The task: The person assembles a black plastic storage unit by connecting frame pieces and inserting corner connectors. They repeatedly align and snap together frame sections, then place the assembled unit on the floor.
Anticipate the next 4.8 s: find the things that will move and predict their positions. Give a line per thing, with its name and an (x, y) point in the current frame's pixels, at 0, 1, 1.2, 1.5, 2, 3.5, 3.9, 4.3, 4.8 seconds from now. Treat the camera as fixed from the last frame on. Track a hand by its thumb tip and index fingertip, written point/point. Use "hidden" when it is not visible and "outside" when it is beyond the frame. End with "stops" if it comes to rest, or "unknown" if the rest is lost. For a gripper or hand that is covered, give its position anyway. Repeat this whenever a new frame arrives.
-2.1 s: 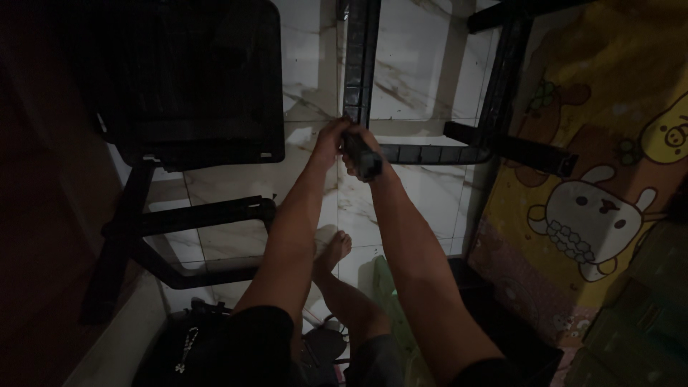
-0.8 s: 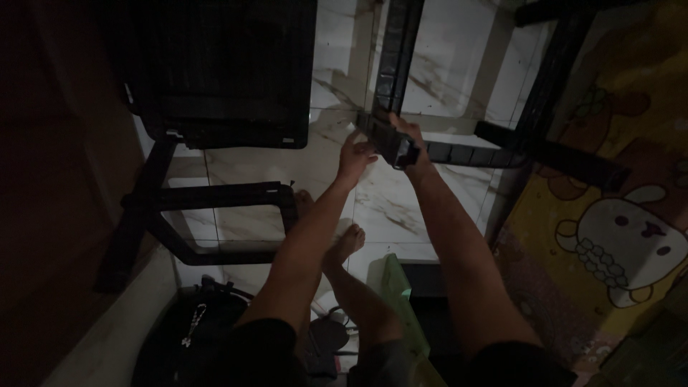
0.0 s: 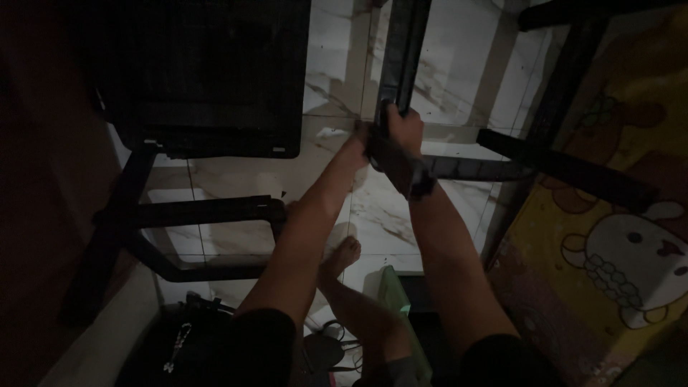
black plastic corner post: (400, 166) (404, 191) (402, 178) (391, 155) (390, 159) (412, 158) (421, 170) (409, 167) (450, 204)
black square base frame with posts: (478, 67) (485, 92) (481, 72) (464, 62) (464, 62) (477, 91) (488, 99) (483, 88) outside
left hand: (374, 115)/(389, 121) (368, 132)/(386, 144) (363, 133)/(378, 142) (370, 147)/(369, 132) (368, 153)/(375, 125) (389, 163)/(393, 138) (385, 173)/(399, 137) (382, 171)/(392, 135) (415, 195)/(378, 128)
right hand: (387, 103)/(391, 115) (378, 129)/(395, 134) (393, 107)/(402, 116) (388, 129)/(398, 103) (367, 146)/(376, 132) (569, 173)/(580, 169) (567, 185)/(603, 158) (565, 179)/(594, 148) (522, 200)/(537, 187)

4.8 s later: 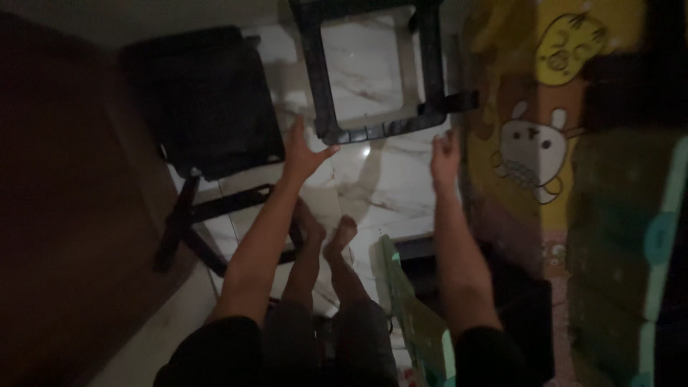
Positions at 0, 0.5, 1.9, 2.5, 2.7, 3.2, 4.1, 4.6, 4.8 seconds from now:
left hand: (336, 150)/(299, 116) (351, 163)/(353, 155) (491, 32)/(485, 12) outside outside outside outside outside outside
right hand: (436, 140)/(452, 129) (411, 161)/(411, 142) (500, 39)/(481, 20) outside outside outside outside outside outside

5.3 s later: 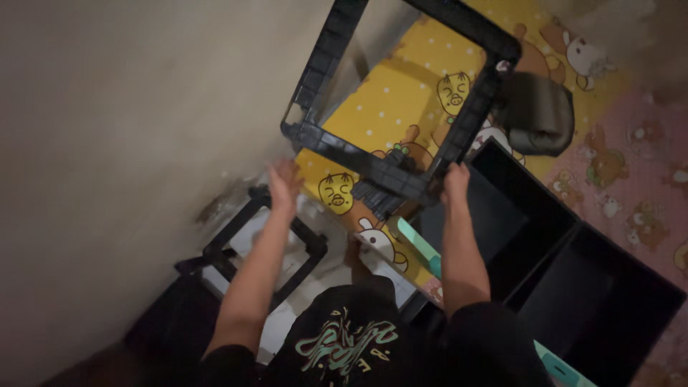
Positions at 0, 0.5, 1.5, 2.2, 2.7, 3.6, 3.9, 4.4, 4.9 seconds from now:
black square plastic frame: (400, 86) (330, 122) (207, 266) (226, 257) (227, 262) (238, 287) (239, 279) stops
left hand: (268, 165)/(284, 158) (227, 210)/(225, 204) outside outside outside (202, 371)/(186, 376) (211, 348)/(191, 355) (219, 348)/(200, 357) (221, 345)/(198, 357)
right hand: (449, 163)/(445, 158) (407, 186)/(400, 180) (290, 275)/(289, 269) (290, 285)/(293, 282) (276, 309)/(285, 296) (300, 281)/(305, 279) (297, 268)/(302, 266) (296, 266)/(301, 263) (302, 266)/(303, 266)

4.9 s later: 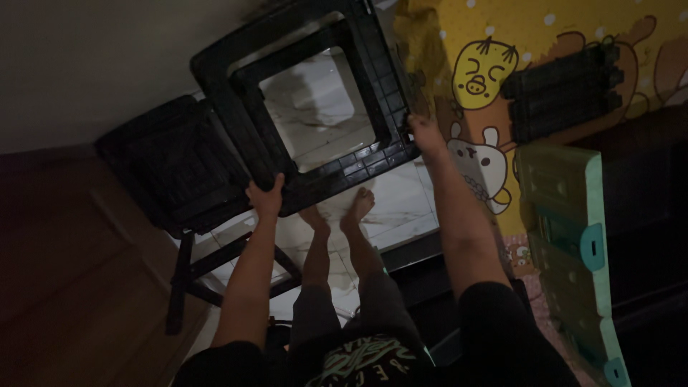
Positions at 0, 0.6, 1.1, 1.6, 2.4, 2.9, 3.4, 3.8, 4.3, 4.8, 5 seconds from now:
left hand: (283, 176)/(252, 177) (311, 159)/(296, 150) (390, 128)/(384, 137) (398, 133)/(395, 132) (406, 134)/(400, 123) (409, 137)/(403, 128) (411, 135)/(408, 135) (410, 135)/(406, 133) (407, 128)/(404, 133) (412, 134)/(404, 136) (411, 134)/(403, 134)
right hand: (411, 117)/(407, 116) (421, 146)/(414, 141) (402, 161)/(402, 151) (414, 150)/(414, 146) (416, 148)/(413, 141) (418, 143)/(409, 143) (426, 142)/(410, 139) (420, 142)/(411, 141) (428, 130)/(416, 132) (417, 124)/(411, 123) (414, 124)/(407, 128)

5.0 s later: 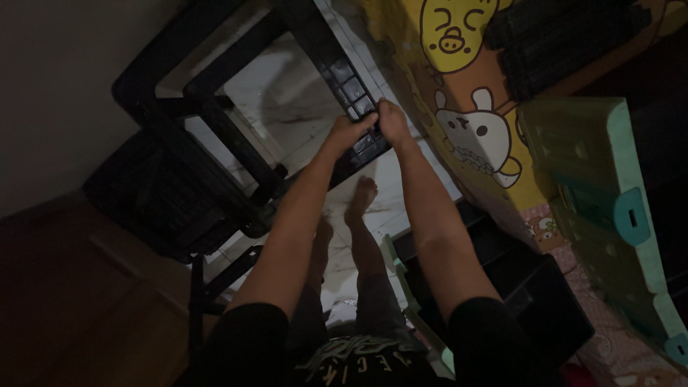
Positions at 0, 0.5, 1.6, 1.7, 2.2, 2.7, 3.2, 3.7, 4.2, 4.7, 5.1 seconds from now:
left hand: (375, 116)/(371, 117) (355, 106)/(352, 119) outside outside outside outside outside outside outside outside outside
right hand: (383, 101)/(379, 106) (399, 96)/(385, 106) outside outside outside (287, 4)/(287, 6) outside outside outside outside outside

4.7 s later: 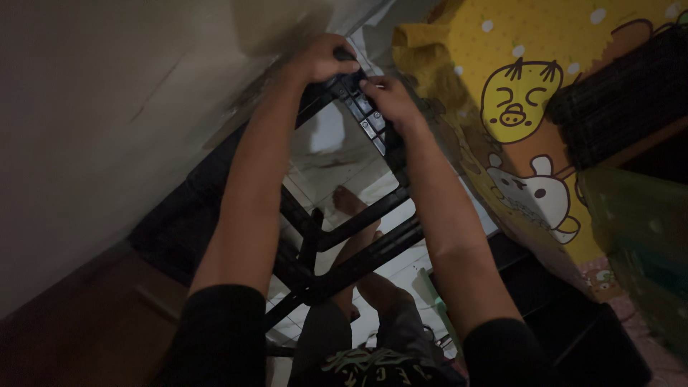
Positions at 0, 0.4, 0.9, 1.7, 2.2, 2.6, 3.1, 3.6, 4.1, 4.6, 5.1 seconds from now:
black plastic corner post: (310, 243) (310, 243) (310, 243) (310, 243) (310, 243) (310, 243) (308, 255) (310, 257) (309, 261) (314, 252) (315, 250)
black square plastic frame: (312, 174) (310, 174) (310, 170) (311, 179) (338, 179) (343, 167) (341, 171) (343, 169) (340, 178) (345, 171) (343, 172)
left hand: (356, 70)/(351, 56) (358, 69)/(352, 60) (354, 75)/(339, 65) (344, 78)/(322, 47) (270, 185)/(261, 185) (288, 236)/(294, 229) (306, 251)/(311, 241) (319, 255)/(314, 249) (319, 260)/(310, 255) (321, 251)/(306, 237) (324, 254)/(310, 234)
right hand: (364, 85)/(366, 85) (367, 87)/(369, 79) (370, 93)/(370, 86) (373, 100)/(377, 87) (321, 223)/(325, 211) (320, 253)/(328, 241) (322, 252)/(328, 238) (325, 247)/(325, 236) (328, 262)/(331, 244) (328, 252)/(328, 237) (322, 259)/(325, 240)

